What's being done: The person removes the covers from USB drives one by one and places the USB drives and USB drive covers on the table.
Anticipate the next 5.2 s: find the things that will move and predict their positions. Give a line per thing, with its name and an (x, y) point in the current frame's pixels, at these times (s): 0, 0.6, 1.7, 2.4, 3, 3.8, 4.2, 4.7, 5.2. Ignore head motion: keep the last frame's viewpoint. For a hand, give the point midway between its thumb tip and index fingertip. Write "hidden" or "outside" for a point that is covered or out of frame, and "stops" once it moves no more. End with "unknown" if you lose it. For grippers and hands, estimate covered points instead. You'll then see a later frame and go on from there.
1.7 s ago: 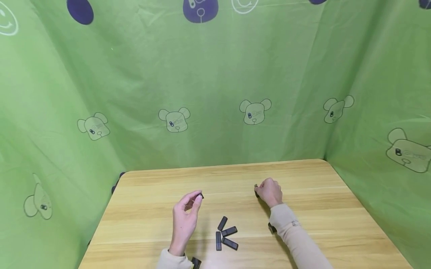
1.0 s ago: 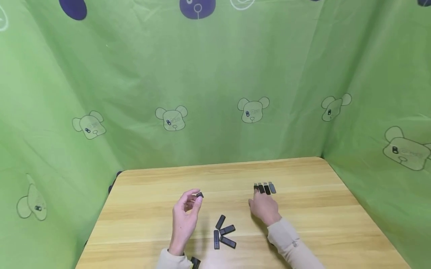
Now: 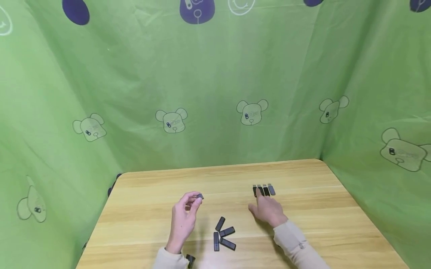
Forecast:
small black USB cap: (200, 196) (199, 186) (205, 191) (203, 196) (201, 200) stops
left hand: (212, 196) (210, 186) (216, 191) (215, 195) (213, 198) (212, 192) (213, 195) (217, 209) (221, 218)
right hand: (263, 195) (258, 192) (257, 200) (258, 203) (258, 203) (257, 207) (247, 224) (238, 241) (239, 245)

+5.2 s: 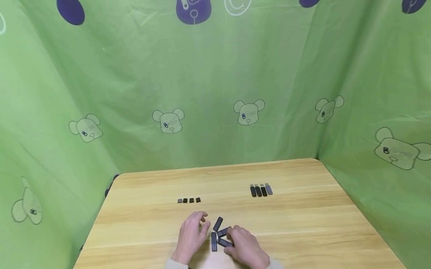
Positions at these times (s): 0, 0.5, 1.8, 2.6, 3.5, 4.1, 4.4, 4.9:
black USB drive: (225, 243) (229, 240) (234, 203) (232, 200) (229, 205) (231, 202) stops
small black USB cap: hidden hidden (241, 202) (239, 199) (237, 205) (236, 199) (234, 197) (231, 197)
left hand: (219, 218) (220, 218) (215, 208) (226, 198) (235, 205) (237, 205) (239, 208) (242, 209)
right hand: (236, 244) (241, 240) (245, 203) (243, 200) (239, 205) stops

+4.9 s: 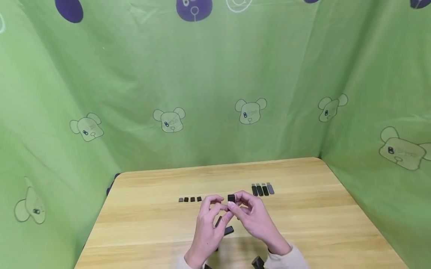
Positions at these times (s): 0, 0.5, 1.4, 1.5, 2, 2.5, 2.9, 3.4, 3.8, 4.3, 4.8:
black USB drive: (231, 202) (231, 209) (228, 217) (228, 218) (231, 220) (245, 231) (253, 201) (254, 186) (249, 183) (248, 186) (247, 192)
small black USB cap: (231, 197) (230, 203) (226, 211) (226, 211) (228, 213) (182, 178) (197, 188) (201, 185) (207, 188) stops
left hand: (242, 210) (238, 203) (238, 211) (238, 211) (239, 213) (196, 182) (210, 188) (215, 185) (220, 187) stops
right hand: (238, 203) (237, 207) (236, 218) (236, 219) (236, 220) (252, 228) (260, 198) (263, 178) (259, 183) (259, 189) (261, 193)

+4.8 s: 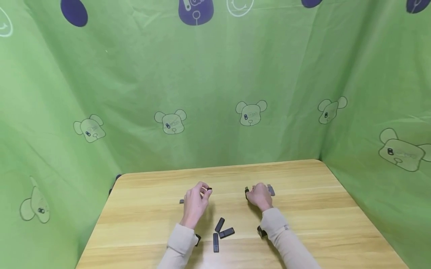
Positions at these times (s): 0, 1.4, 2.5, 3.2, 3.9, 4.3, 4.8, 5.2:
small black USB cap: (209, 189) (207, 190) (209, 190) (209, 197) stops
left hand: (221, 188) (219, 189) (221, 189) (221, 196) (219, 197) (217, 192) (213, 198) (214, 202)
right hand: (261, 195) (260, 195) (262, 190) (258, 194) (262, 197) (264, 194) (255, 199) (242, 210)

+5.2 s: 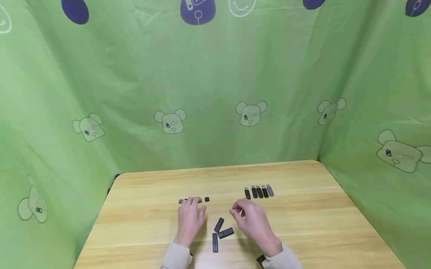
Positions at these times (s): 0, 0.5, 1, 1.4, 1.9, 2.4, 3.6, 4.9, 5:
black USB drive: (227, 232) (227, 232) (227, 232) (228, 233) (228, 232) (231, 225) (226, 206) (229, 212) (229, 209)
small black USB cap: (221, 235) (221, 235) (221, 235) (222, 235) (222, 232) (225, 224) (218, 201) (177, 180) (187, 183)
left hand: (214, 202) (204, 206) (197, 213) (197, 215) (198, 215) (200, 213) (230, 201) (192, 182) (198, 183)
right hand: (242, 210) (242, 220) (238, 227) (240, 232) (240, 232) (243, 227) (237, 207) (241, 216) (240, 214)

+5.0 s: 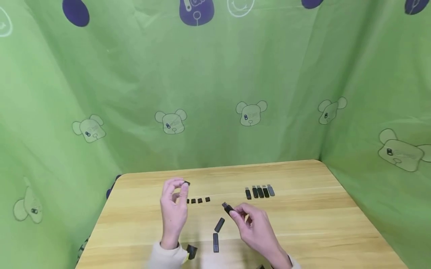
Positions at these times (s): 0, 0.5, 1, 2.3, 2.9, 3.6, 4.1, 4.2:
black USB drive: (229, 209) (236, 192) (245, 178) (243, 194) stops
small black USB cap: (187, 183) (196, 191) (200, 196) (200, 200) (201, 200) (205, 199) (210, 191) (211, 191)
left hand: (198, 183) (209, 191) (214, 195) (214, 198) (216, 199) (219, 198) (222, 190) (223, 190)
right hand: (240, 214) (247, 196) (256, 183) (254, 198) (254, 201) (257, 196) (259, 189) (259, 189)

